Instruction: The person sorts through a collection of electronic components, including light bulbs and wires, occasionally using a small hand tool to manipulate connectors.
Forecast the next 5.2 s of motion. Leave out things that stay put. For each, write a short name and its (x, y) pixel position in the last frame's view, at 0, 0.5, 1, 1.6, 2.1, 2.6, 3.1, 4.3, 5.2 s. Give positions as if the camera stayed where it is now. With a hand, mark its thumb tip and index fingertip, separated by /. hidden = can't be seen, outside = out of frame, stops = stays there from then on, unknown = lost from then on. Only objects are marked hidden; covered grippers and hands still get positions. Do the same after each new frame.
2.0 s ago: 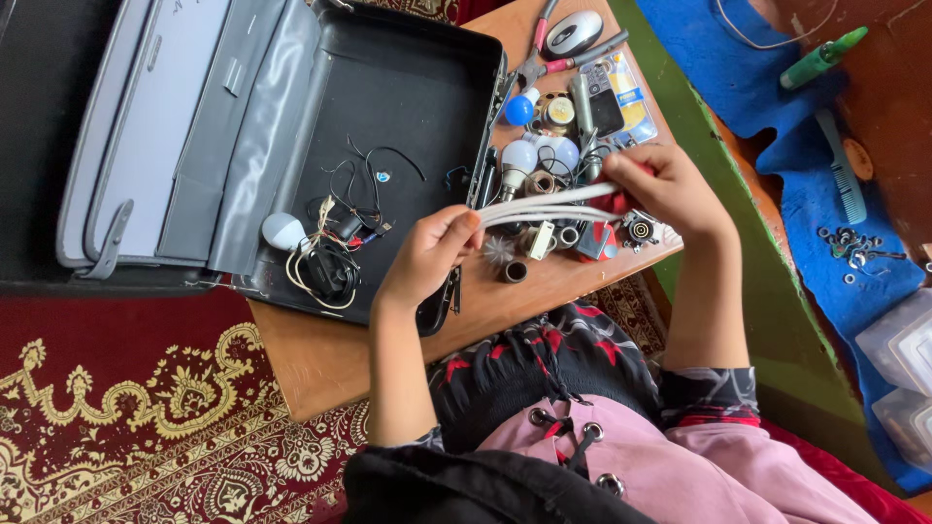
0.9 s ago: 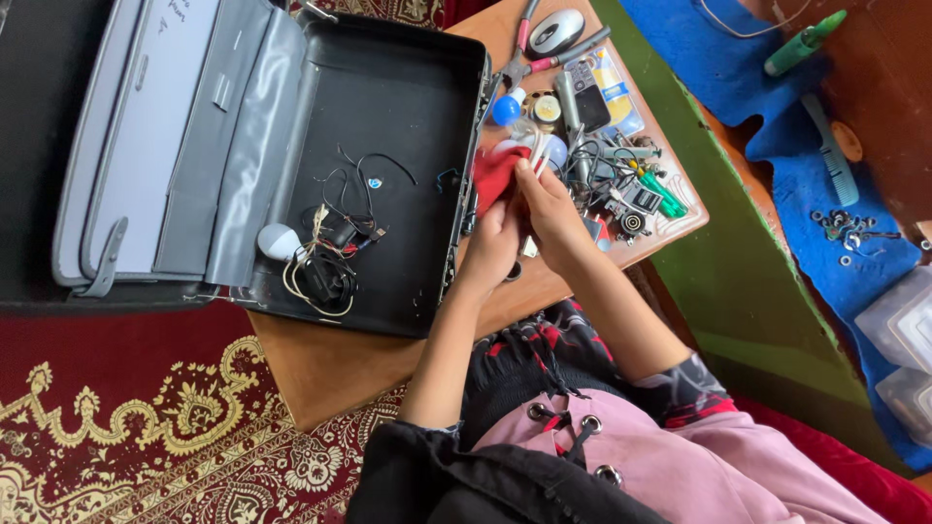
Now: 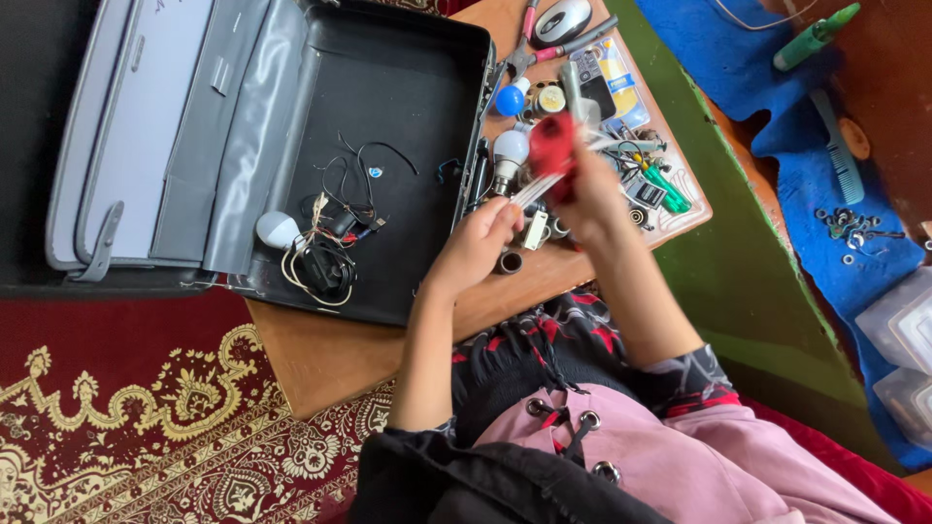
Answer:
white cable: (545, 185) (538, 161) (549, 155) (576, 182) (544, 171) (475, 171) (486, 202) (327, 289) (285, 268)
red cloth: (552, 148) (498, 182) (508, 170) (602, 129) (592, 150) (549, 165) (506, 215) (358, 239) (397, 295)
left hand: (511, 209)/(516, 226) (521, 205)/(529, 205) (533, 192)/(536, 209) (550, 203)/(560, 222) (512, 206)/(518, 229) (470, 203)/(478, 228) (466, 208)/(463, 194) (341, 288)/(354, 277) (326, 267)/(260, 274)
right hand: (588, 131)/(557, 137) (519, 163)/(497, 171) (526, 158)/(510, 168) (632, 117)/(592, 131) (623, 121)/(595, 144) (539, 187)/(550, 134) (499, 213)/(504, 203) (367, 231)/(365, 219) (407, 303)/(402, 300)

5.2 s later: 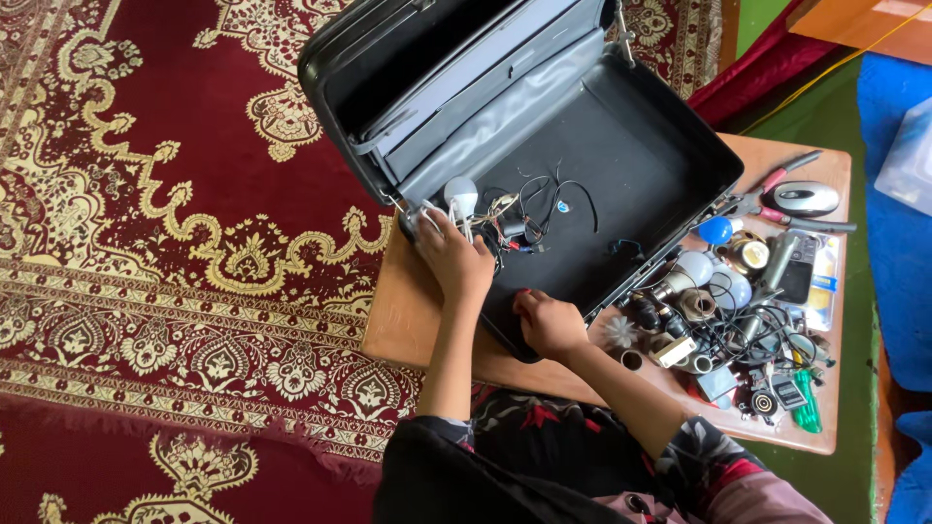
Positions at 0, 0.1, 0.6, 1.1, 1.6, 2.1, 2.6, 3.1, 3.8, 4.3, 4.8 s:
white cable: (449, 218) (425, 217) (437, 217) (455, 222) stops
red cloth: (520, 301) (520, 301) (525, 301) (560, 282) (729, 325) (760, 330) (748, 330) (763, 346) (711, 360) (700, 358) (713, 393)
small white electrical switch: (674, 351) (674, 351) (674, 351) (674, 351) (678, 311) (694, 325) (691, 322) (688, 315) (662, 315) (650, 308) (689, 346)
left hand: (478, 238)/(430, 210) (479, 241)/(446, 206) (486, 233)/(457, 212) (638, 279)/(639, 249) (692, 320)/(687, 287) (705, 336)/(704, 309) (702, 330)/(695, 309) (697, 322)/(692, 306) (669, 313)/(662, 296) (641, 293)/(650, 293) (684, 330)/(694, 333)
right hand: (523, 313)/(520, 307) (525, 313)/(522, 307) (529, 311)/(524, 302) (599, 275)/(590, 270) (762, 325)/(750, 325) (742, 367)/(736, 336) (728, 366)/(721, 338) (732, 371)/(736, 344) (690, 405)/(693, 353) (683, 404)/(685, 352) (725, 373)/(712, 370)

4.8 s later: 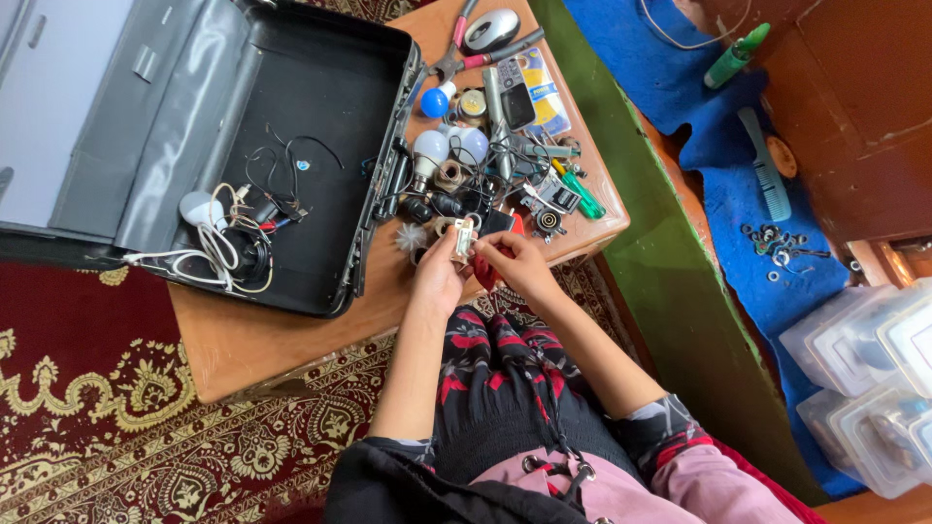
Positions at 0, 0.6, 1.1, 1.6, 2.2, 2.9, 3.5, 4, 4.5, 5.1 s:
red cloth: (486, 268) (476, 287) (456, 293) (463, 284) (475, 252) (423, 237) (428, 224) (425, 201) (426, 212) (414, 208)
small white electrical switch: (463, 239) (451, 245) (429, 244) (381, 194) (422, 215) (403, 203) (414, 212) (411, 216) (387, 197) (411, 216)
small thin ring: hidden (468, 256) (447, 261) (462, 255) hidden hidden hidden hidden hidden hidden
left hand: (450, 229)/(463, 225) (438, 237)/(448, 232) (419, 237)/(427, 228) (366, 187)/(378, 183) (409, 208)/(422, 209) (392, 204)/(403, 199) (409, 216)/(416, 203) (401, 211)/(408, 196) (380, 201)/(384, 186) (402, 211)/(416, 208)
right hand: (482, 246)/(478, 249) (475, 260)/(476, 264) (454, 262)/(455, 266) (464, 257)/(465, 268) (480, 237)/(472, 250) (432, 249)/(429, 229) (425, 217)/(428, 214) (421, 193)/(425, 190) (434, 192)/(429, 190) (417, 206)/(417, 199)

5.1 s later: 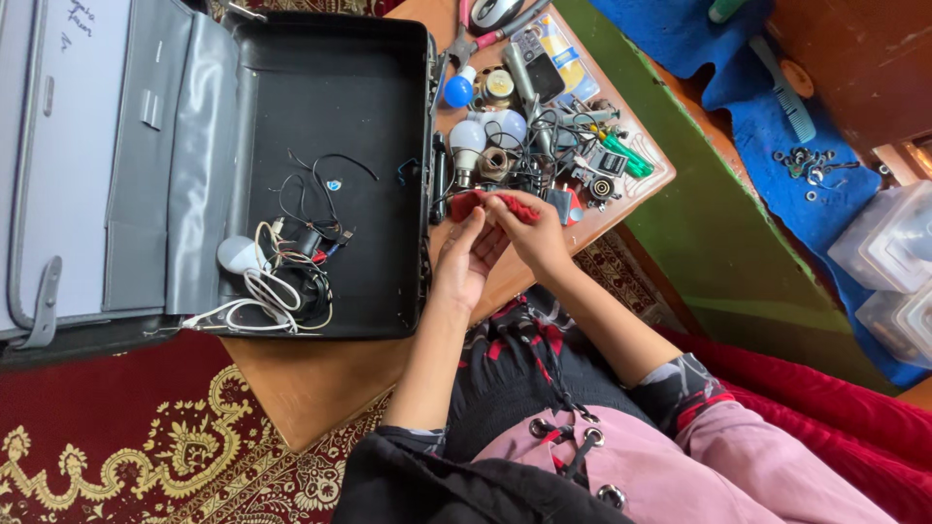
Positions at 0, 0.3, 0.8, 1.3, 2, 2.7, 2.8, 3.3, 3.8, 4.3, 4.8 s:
red cloth: (488, 205) (492, 203) (535, 228) (568, 209) (646, 188) (658, 168) (653, 171) (645, 183) (635, 165) (627, 178) (567, 154)
small white electrical switch: (485, 214) (499, 221) (514, 212) (546, 198) (584, 199) (589, 186) (589, 184) (593, 174) hidden hidden hidden
left hand: (476, 211)/(485, 205) (482, 221)/(486, 213) (492, 214)/(501, 210) (536, 207)/(544, 197) (572, 203)/(576, 196) (617, 186)/(611, 179) (613, 184)/(608, 178) (588, 175)/(588, 170) (577, 189)/(586, 186) (584, 193)/(593, 188) (555, 170)/(562, 164)
right hand: (493, 203)/(488, 196) (516, 185)/(505, 197) (528, 217)/(520, 211) (556, 204)/(551, 199) (641, 178)/(638, 168) (652, 189)/(654, 150) (650, 194)/(648, 156) (640, 201)/(635, 168) (645, 196)/(630, 171) (638, 172)/(628, 145) (574, 139)/(573, 133)

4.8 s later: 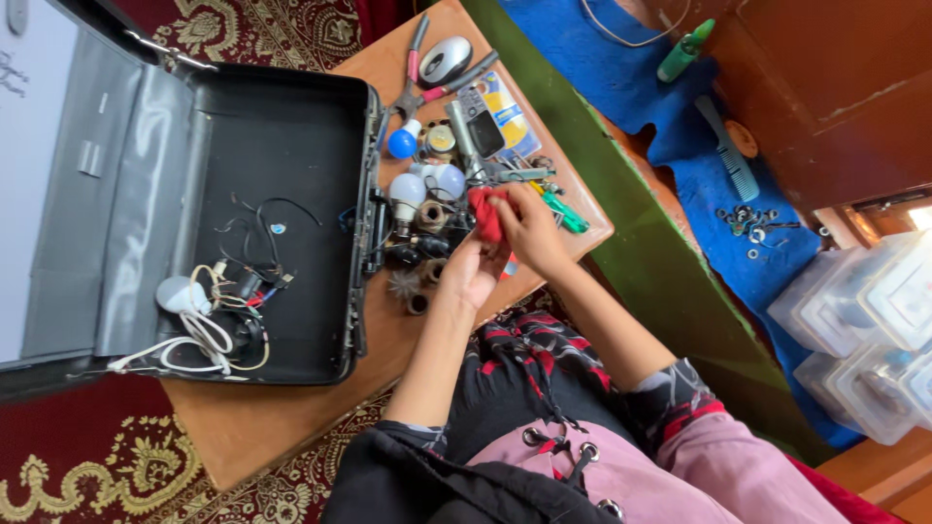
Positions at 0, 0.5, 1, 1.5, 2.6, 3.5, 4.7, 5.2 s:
red cloth: (486, 213) (469, 221) (443, 236) (485, 212) (436, 236) (452, 247) (456, 254) (468, 232)
small white electrical switch: hidden (451, 223) (448, 224) (446, 225) (419, 220) (447, 246) (417, 241) (450, 245)
left hand: (487, 222)/(495, 216) (438, 218)/(454, 220) (424, 231)/(447, 226) (424, 229)/(449, 243) (411, 224)/(439, 235) (434, 234)/(447, 248) (408, 236)/(417, 234) (437, 249)/(448, 240)
right hand: (493, 199)/(493, 193) (474, 219)/(463, 209) (448, 234)/(446, 214) (500, 207)/(493, 208) (427, 232)/(433, 221) (456, 234)/(445, 222) (452, 251)/(451, 245) (461, 233)/(463, 221)

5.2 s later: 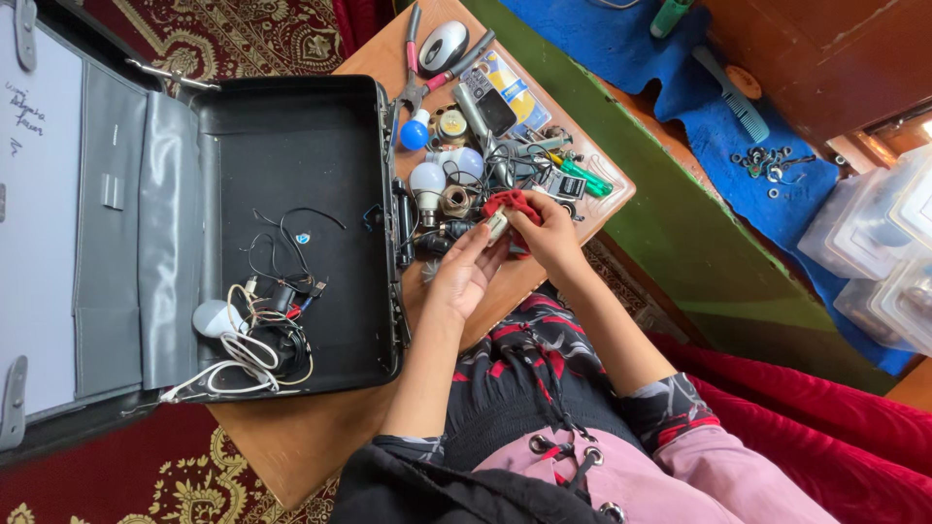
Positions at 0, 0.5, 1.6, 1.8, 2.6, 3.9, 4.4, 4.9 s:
red cloth: (513, 208) (515, 212) (501, 214) (512, 210) (503, 218) (488, 214) stops
small white electrical switch: (495, 226) (505, 217) (501, 218) (511, 223) (487, 228) (473, 219) (473, 220) (484, 217)
left hand: (485, 231)/(491, 221) (487, 231)/(491, 220) (483, 235)/(488, 223) (490, 239)/(494, 225) (489, 239)/(484, 215) (478, 236)/(470, 212) (477, 236)/(474, 213) (487, 238)/(482, 216)
right hand: (507, 209)/(504, 199) (523, 195)/(506, 201) (516, 202)/(503, 199) (529, 197)/(510, 200) (509, 212)/(511, 201) (486, 215)/(482, 196) (481, 208)/(476, 192) (487, 192)/(484, 188)

